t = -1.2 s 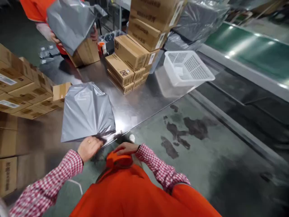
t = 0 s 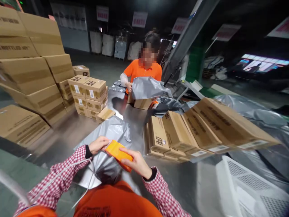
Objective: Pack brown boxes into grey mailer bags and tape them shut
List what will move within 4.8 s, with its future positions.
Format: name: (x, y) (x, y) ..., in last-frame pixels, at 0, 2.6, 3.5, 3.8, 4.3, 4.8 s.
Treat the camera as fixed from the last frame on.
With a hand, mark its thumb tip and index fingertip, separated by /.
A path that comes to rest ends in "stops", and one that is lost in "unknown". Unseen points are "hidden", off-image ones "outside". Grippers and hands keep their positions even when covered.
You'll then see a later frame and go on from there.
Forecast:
orange tape dispenser: (120, 154) (123, 168) (113, 160) (111, 157) (82, 126) (83, 139)
grey mailer bag parcel: (105, 151) hidden (95, 143) (95, 143) (78, 139) (92, 155)
right hand: (121, 161)/(119, 150) (125, 177)/(122, 164) (113, 168)/(110, 157) (115, 168)/(112, 157) (79, 128)/(82, 122) (79, 141)/(81, 138)

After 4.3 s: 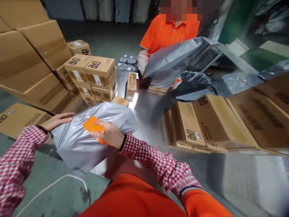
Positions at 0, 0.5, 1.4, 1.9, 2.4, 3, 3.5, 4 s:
orange tape dispenser: (95, 129) (99, 145) (153, 185) (177, 197) (186, 212) outside outside outside
grey mailer bag parcel: (93, 135) (109, 149) (126, 167) (134, 170) (146, 174) (157, 173) (163, 187) (147, 200)
left hand: (72, 119)/(74, 114) (82, 146)/(88, 149) (108, 154)/(104, 156) unknown
right hand: (91, 133)/(93, 123) (95, 149)/(97, 143) (152, 197)/(144, 178) (184, 213)/(174, 194) unknown

